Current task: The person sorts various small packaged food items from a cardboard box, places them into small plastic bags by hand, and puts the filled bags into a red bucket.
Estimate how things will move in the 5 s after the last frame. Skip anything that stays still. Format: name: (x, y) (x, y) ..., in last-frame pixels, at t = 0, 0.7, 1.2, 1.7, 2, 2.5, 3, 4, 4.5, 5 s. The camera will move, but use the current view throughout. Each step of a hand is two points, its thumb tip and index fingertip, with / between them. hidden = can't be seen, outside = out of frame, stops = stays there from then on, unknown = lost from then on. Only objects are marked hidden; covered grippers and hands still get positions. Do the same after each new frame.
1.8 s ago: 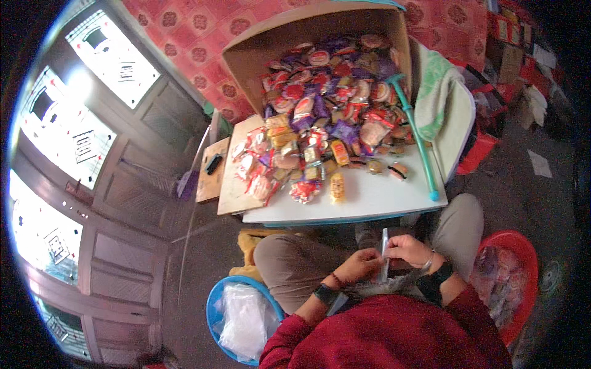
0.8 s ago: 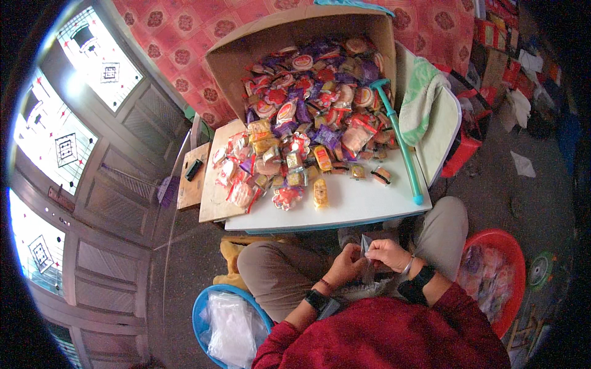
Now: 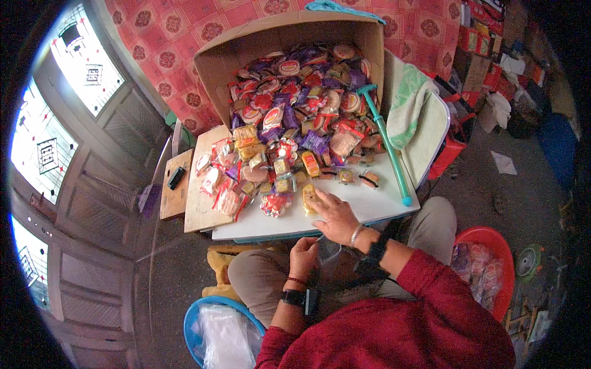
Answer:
clear plastic zip bag: (327, 253) (335, 256) (337, 246) (335, 212) (332, 211) (332, 219) (324, 217) (322, 217) (327, 216) (328, 217)
yellow cake packet with red label: (309, 198) (337, 230) (344, 226) (350, 221) (342, 225) (334, 217) (333, 208) (321, 203) stops
yellow cake packet with red label: (310, 164) (310, 164) (310, 164) (310, 164) (310, 164) (310, 164) (310, 164) (309, 164) (325, 169) (364, 227)
left hand: (316, 243)/(318, 241) (323, 241)/(323, 241) (348, 253)/(349, 251) (332, 240)/(332, 245) (335, 238)/(339, 242) (338, 239)/(342, 236) (344, 246)/(346, 246) (337, 239)/(338, 248) stops
right hand: (318, 222)/(314, 201) (340, 230)/(345, 222) (350, 252)/(351, 246) (360, 226)/(358, 223) (353, 230)/(353, 225) (351, 225)/(365, 211) (341, 217)/(349, 210) (311, 176)/(326, 160) (331, 181)/(341, 176) (376, 237)/(381, 226)

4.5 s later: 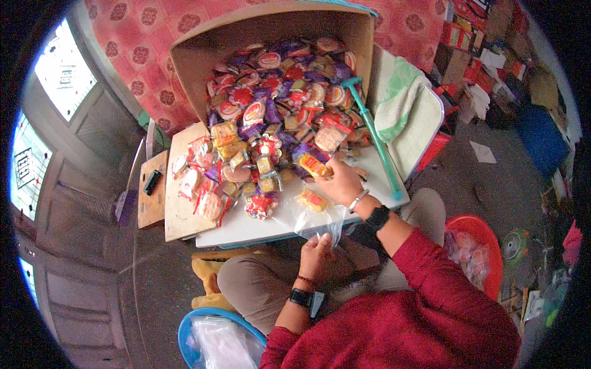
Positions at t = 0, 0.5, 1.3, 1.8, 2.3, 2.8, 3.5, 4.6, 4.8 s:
yellow cake packet with red label: (312, 200) (313, 202) (306, 203) (301, 207) (298, 204) (303, 203) hidden (302, 203) (302, 202)
yellow cake packet with red label: (314, 166) (360, 225) (327, 227) (301, 220) stops
yellow cake packet with red label: (231, 149) (231, 149) (231, 149) (231, 149) (231, 149) (231, 149) (227, 153) (309, 167) (353, 197)
left hand: (328, 234)/(331, 246) (326, 235)/(331, 245) (334, 239)/(337, 246) (336, 240)/(340, 247) (315, 231)/(323, 237) (323, 231)/(329, 237) (327, 233)/(332, 239) stops
right hand: (319, 177)/(328, 172) (370, 234)/(374, 222) (335, 233)/(336, 225) (335, 236)/(321, 217) (341, 215)/(337, 212) (287, 170)/(288, 166) (229, 168)/(223, 154) (328, 156)/(330, 155) (373, 192)/(374, 192)

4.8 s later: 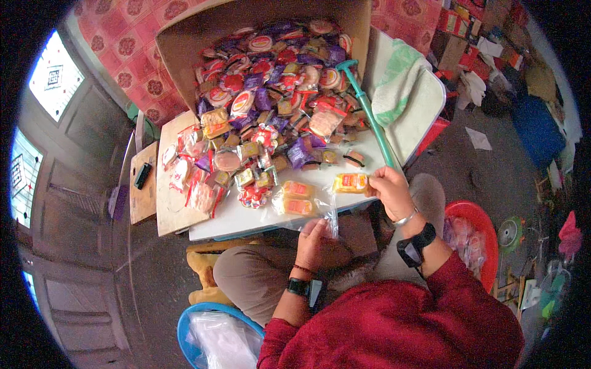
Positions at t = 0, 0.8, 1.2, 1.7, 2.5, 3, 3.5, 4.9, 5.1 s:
clear plastic zip bag: (305, 205) (301, 204) (306, 205) (304, 208) (313, 214) (376, 204) (503, 234) hidden hidden
yellow cake packet with red label: (297, 189) (297, 191) (298, 191) (297, 193) (303, 197) (364, 187) hidden hidden hidden
yellow cake packet with red label: (297, 207) (295, 206) (299, 207) (300, 210) (303, 213) (359, 203) hidden hidden hidden
yellow cake packet with red label: (351, 183) (343, 203) (337, 207) (331, 207) (331, 213) (386, 199) hidden hidden hidden
left hand: (323, 222)/(329, 223) (322, 220)/(328, 229) (333, 225)/(334, 232) (338, 230)/(339, 236) (342, 240)/(342, 246) (343, 250)/(339, 258) (339, 248)/(334, 255) (329, 244)/(324, 251) (329, 246)/(324, 253)
right hand: (371, 177)/(372, 178) (359, 206)/(361, 206) (347, 214)/(350, 216) (345, 214)/(344, 219) (351, 204)/(336, 215) (383, 208)/(373, 198) (505, 236)/(503, 230) (449, 319)/(445, 323) (443, 318)/(440, 322)

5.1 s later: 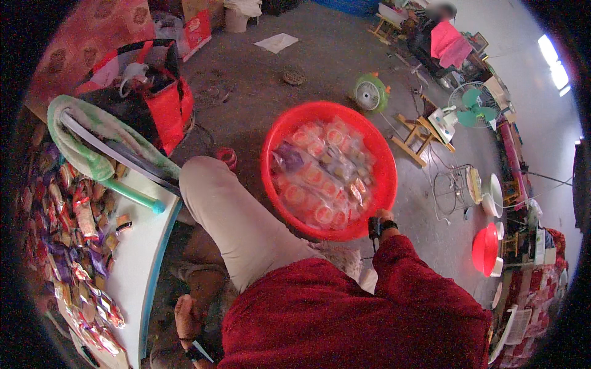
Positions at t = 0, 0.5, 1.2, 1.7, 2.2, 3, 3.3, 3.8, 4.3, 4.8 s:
clear plastic zip bag: hidden hidden hidden hidden hidden hidden outside outside (159, 336) outside
left hand: (188, 297)/(192, 303) (189, 294)/(196, 301) outside outside (184, 341)/(173, 338) (182, 361)/(173, 358) outside outside (161, 345)/(156, 334) outside
right hand: (373, 216)/(374, 220) (310, 161)/(308, 164) (177, 249)/(179, 250) (180, 250)/(183, 250) (178, 257)/(181, 257) (178, 269)/(180, 268) (181, 255)/(184, 255) (183, 252)/(186, 251) (183, 260)/(188, 259) (183, 258)/(189, 258)

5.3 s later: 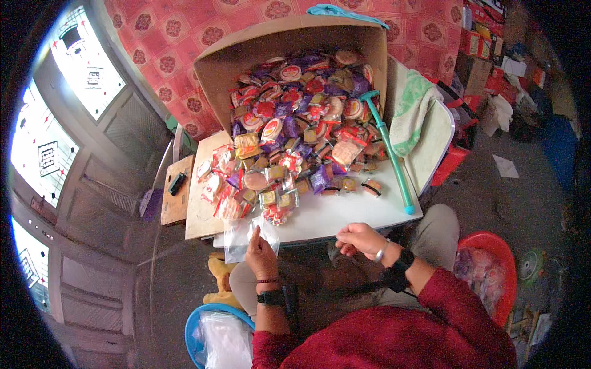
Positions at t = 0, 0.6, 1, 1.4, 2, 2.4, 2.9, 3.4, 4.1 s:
clear plastic zip bag: (249, 238) (262, 238) (262, 236) (269, 233) (284, 228) (302, 217) (321, 214) (306, 215) (303, 221)
small square brown snack packet: (287, 199) (287, 202) (311, 209) (302, 233) (297, 226) (310, 219) (331, 212) (316, 212) (308, 215)
left hand: (259, 238)/(257, 227) (279, 238)/(279, 227) (281, 236)/(280, 227) (292, 237)/(292, 227) (314, 239)/(313, 232) (294, 231)/(294, 228) (281, 221)/(282, 214) (299, 234)/(296, 237) (317, 242)/(321, 249)
right hand: (340, 236)/(339, 238) (296, 203)/(300, 209) (321, 212)/(324, 215) (310, 236)/(315, 239) (315, 237)/(310, 236) (324, 226)/(318, 220) (345, 221)/(342, 211) (330, 226)/(331, 223) (330, 221)/(325, 220)

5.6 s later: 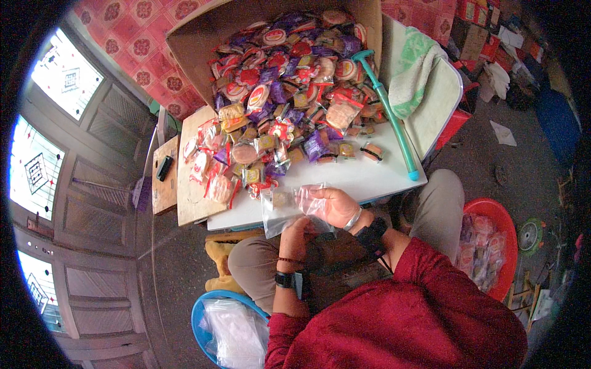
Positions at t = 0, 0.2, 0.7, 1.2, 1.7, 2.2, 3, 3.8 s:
clear plastic zip bag: (294, 209) (300, 203) (307, 202) (306, 202) (306, 203) (305, 203) (302, 203) (297, 205)
small square brown snack packet: (281, 199) (287, 192) (290, 190) (290, 191) (289, 191) (292, 193) (288, 194) (283, 196)
small golden-brown snack packet: (345, 149) (345, 149) (345, 149) (344, 154) (358, 196) (338, 197) (324, 197) (315, 199)
left hand: (310, 222)/(311, 227) (313, 221)/(314, 224) (312, 214)/(319, 217) (315, 213)/(320, 220) (311, 210)/(321, 216) (318, 213)/(323, 217) (326, 215)/(326, 219) (324, 217)/(327, 216)
right hand: (314, 192)/(302, 188) (319, 190)/(308, 183) (346, 160)/(352, 160) (344, 156)/(358, 151) (359, 193)/(365, 194) (340, 196)/(341, 195) (330, 191)/(333, 191) (329, 196)/(332, 189)

